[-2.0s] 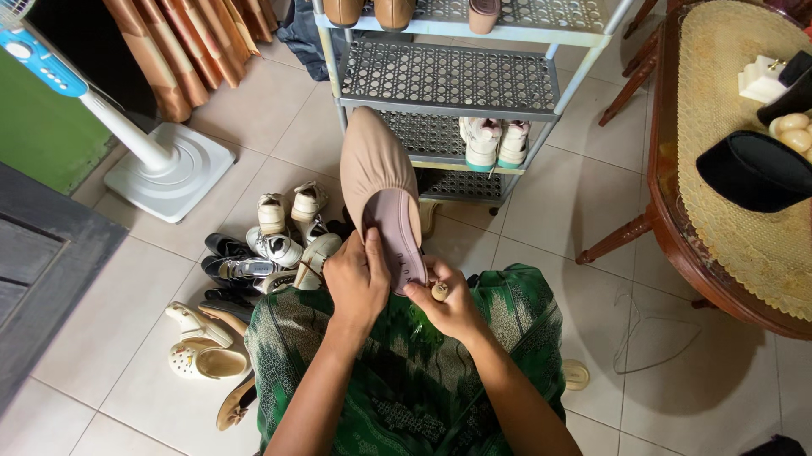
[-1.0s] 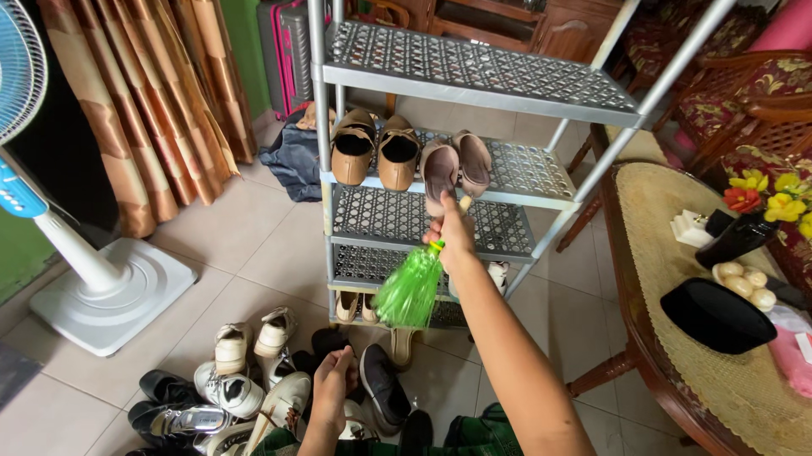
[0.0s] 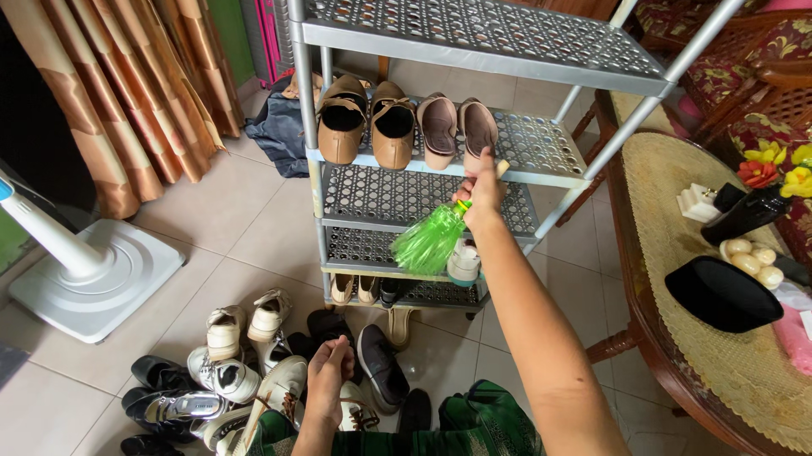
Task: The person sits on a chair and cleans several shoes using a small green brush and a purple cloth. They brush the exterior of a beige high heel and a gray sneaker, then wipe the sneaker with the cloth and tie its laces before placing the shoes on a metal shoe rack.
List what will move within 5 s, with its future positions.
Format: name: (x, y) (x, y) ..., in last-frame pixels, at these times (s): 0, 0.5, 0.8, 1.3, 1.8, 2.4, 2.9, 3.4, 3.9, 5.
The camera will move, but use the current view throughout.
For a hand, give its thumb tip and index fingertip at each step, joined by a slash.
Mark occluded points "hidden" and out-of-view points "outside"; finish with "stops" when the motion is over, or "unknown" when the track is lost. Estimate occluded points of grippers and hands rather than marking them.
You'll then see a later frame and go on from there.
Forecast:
small green brush with wooden handle: (447, 223) (461, 232) (442, 270) (426, 356) (440, 397) (440, 357) (410, 367) (468, 442) outside outside
gray sneaker with white sole: (381, 367) (381, 367) (381, 367) (381, 367) (384, 354) (381, 351) (337, 360) (331, 355) (331, 375) (357, 358)
left hand: (342, 338)/(346, 350) (341, 341)/(346, 354) (329, 342)/(328, 346) (353, 417)/(337, 410) (340, 408)/(327, 396) (348, 401)/(337, 395) (350, 368)/(346, 393) (340, 422)/(311, 396) outside (353, 450)/(361, 442)
right hand: (488, 147)/(470, 175) (481, 152)/(473, 179) (443, 206)/(440, 224) (383, 379)/(381, 375) (399, 401)/(402, 384) (393, 365)/(392, 354) (370, 442)/(362, 405) outside/(399, 451) (414, 438)/(424, 447) outside

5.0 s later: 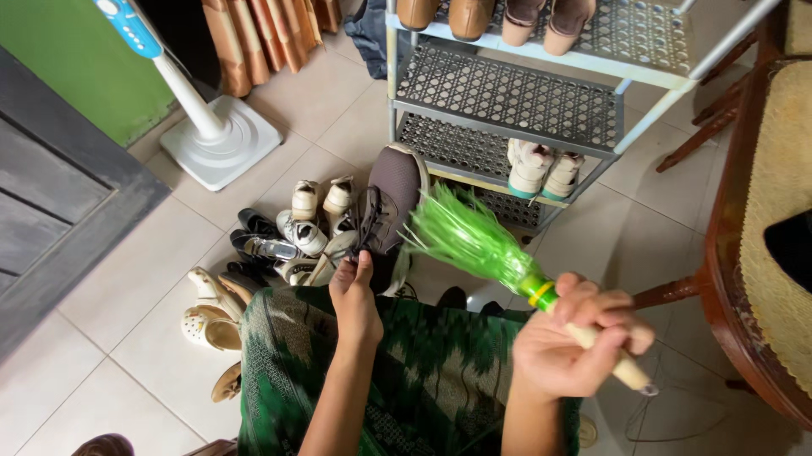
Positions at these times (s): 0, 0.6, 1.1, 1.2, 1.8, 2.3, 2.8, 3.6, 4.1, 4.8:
small green brush with wooden handle: (520, 276) (462, 253) (490, 266) (522, 252) (434, 298) (486, 293) (445, 305) (489, 291) (444, 352) (463, 310)
gray sneaker with white sole: (387, 215) (369, 213) (399, 212) (428, 204) (369, 224) (435, 249) (385, 233) (380, 247) (385, 249) (372, 275)
left hand: (365, 257)/(372, 255) (363, 263)/(362, 263) (385, 264)/(386, 260) (413, 261)/(413, 259) (436, 256)/(435, 253) (318, 254)/(317, 253) (360, 286)/(368, 286) (393, 305)/(384, 294) (388, 310)/(383, 301) (399, 323)/(405, 308)
right hand: (598, 327)/(586, 325) (478, 278)/(471, 259) (496, 309)/(497, 291) (530, 304)/(531, 282) (448, 336)/(458, 327) (494, 325)/(498, 314) (458, 334)/(453, 326) (477, 334)/(477, 326) (454, 374)/(452, 371) (452, 355)/(442, 351)

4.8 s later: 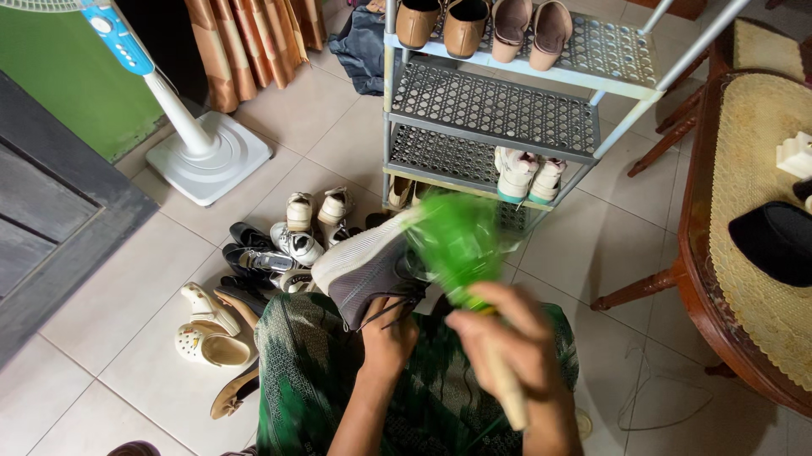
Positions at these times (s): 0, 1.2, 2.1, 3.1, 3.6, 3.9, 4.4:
small green brush with wooden handle: (472, 281) (468, 327) (496, 299) (486, 264) (430, 282) (443, 230) (411, 237)
gray sneaker with white sole: (374, 266) (399, 218) (387, 224) (391, 220) (403, 218) (400, 224) (388, 248)
left hand: (402, 311)/(409, 296) (361, 298)/(389, 276) (324, 290)/(370, 261) (330, 285)/(370, 268) (343, 230)/(394, 228) (337, 229)/(390, 227) (326, 249)/(381, 247)
right hand: (463, 325)/(455, 319) (478, 351)/(482, 349) (500, 317)/(499, 306) (484, 292)/(485, 279) (432, 293)/(433, 294) (442, 255)/(441, 248) (412, 271)/(406, 260)

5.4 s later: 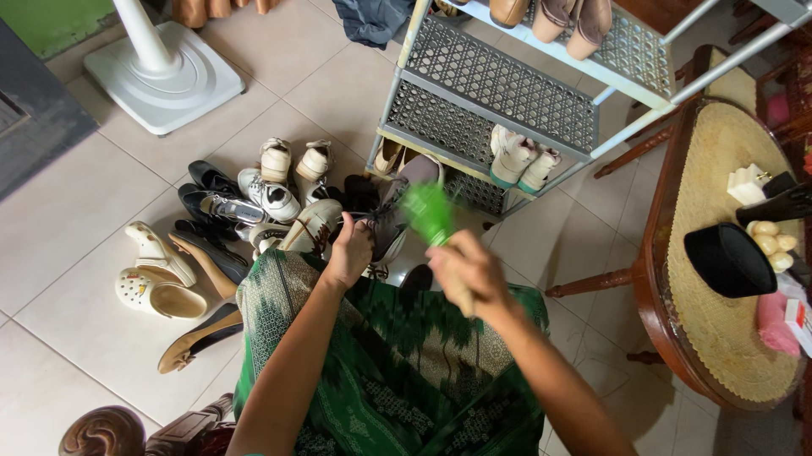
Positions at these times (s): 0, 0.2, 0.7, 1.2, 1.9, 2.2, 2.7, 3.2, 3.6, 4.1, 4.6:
small green brush with wooden handle: (438, 234) (420, 259) (461, 225) (478, 205) (401, 242) (475, 215) (479, 233) (428, 248) (414, 248) (546, 123) (531, 103)
gray sneaker with white sole: (401, 209) (406, 207) (401, 202) (392, 203) (407, 211) (403, 214) (378, 183) (346, 145) (329, 140) (384, 163) (412, 173)
left hand: (344, 211)/(383, 215) (335, 211)/(382, 217) (347, 219)/(382, 226) (399, 252)/(395, 237) (420, 267)/(411, 246) (425, 273)/(413, 245) (390, 218)/(381, 209) (331, 178)/(346, 176) (309, 168)/(325, 162) (370, 190)/(378, 189) (411, 190)/(413, 195)
right hand: (433, 262)/(433, 254) (424, 268)/(422, 264) (464, 235)/(465, 230) (473, 223)/(474, 211) (403, 273)/(401, 259) (448, 242)/(455, 225) (479, 240)/(481, 234) (419, 263)/(422, 251) (405, 260)/(410, 249) (526, 146)/(538, 132) (499, 143)/(522, 104)

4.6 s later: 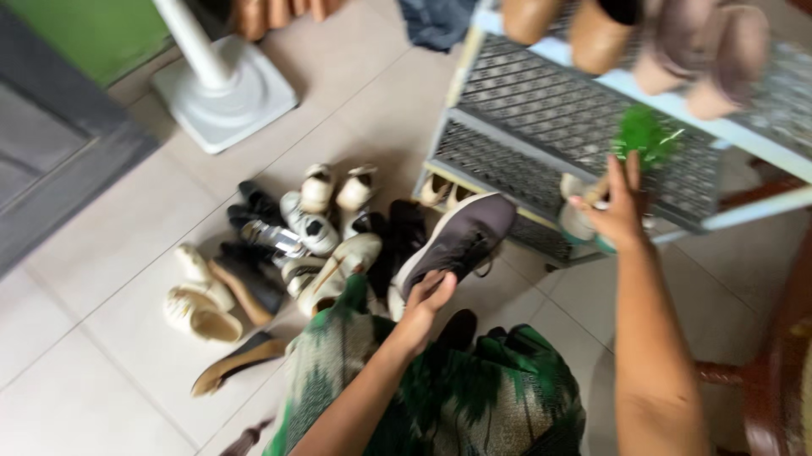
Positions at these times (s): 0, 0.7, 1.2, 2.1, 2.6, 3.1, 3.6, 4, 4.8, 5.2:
small green brush with wooden handle: (624, 158) (645, 161) stops
gray sneaker with white sole: (453, 251) (345, 219) (395, 220) (416, 210) (460, 201) (486, 397) (534, 425) outside outside (633, 441)
purple cloth: hidden hidden (452, 392) (459, 364) (441, 250) outside outside outside outside outside
left hand: (448, 281)/(454, 273) (322, 254)/(335, 242) (366, 246)/(385, 243) (361, 237)/(407, 238) (370, 290)/(419, 278) outside outside outside outside outside
right hand: (572, 204)/(611, 157) (434, 342)/(439, 321) (418, 403)/(424, 399) (482, 344)/(489, 356) (465, 302)/(480, 275) outside outside outside outside outside

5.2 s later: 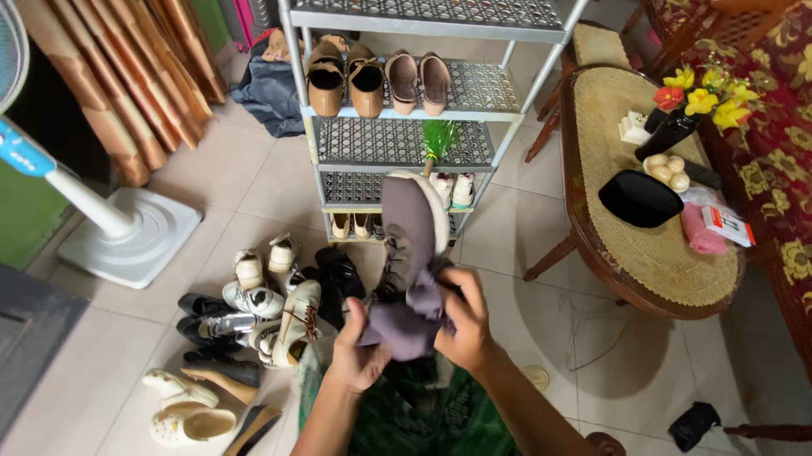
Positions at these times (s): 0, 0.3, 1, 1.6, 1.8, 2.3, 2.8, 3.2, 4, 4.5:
gray sneaker with white sole: (414, 241) (397, 236) (408, 275) (409, 269) (418, 277) (412, 281) (382, 314) (383, 292) (401, 276) (393, 273)
purple cloth: (409, 319) (404, 307) (370, 370) (398, 333) (446, 262) (391, 330) (443, 275) (456, 292) (432, 303) (426, 342)
left hand: (349, 301)/(393, 303) (344, 316)/(396, 301) (321, 322)/(369, 331) (353, 314)/(391, 307) (439, 348)/(432, 323) (461, 384)/(431, 330) (448, 381)/(418, 342) (428, 369)/(401, 349) (363, 351)/(385, 336) (323, 340)/(379, 328)
right hand: (432, 304)/(431, 279) (415, 311)/(419, 281) (397, 366)/(391, 341) (407, 334)/(408, 317) (447, 279)/(465, 258) (433, 308)/(422, 301) (450, 292)/(447, 277) (463, 293)/(464, 270) (412, 326)/(424, 305) (409, 333)/(420, 305)

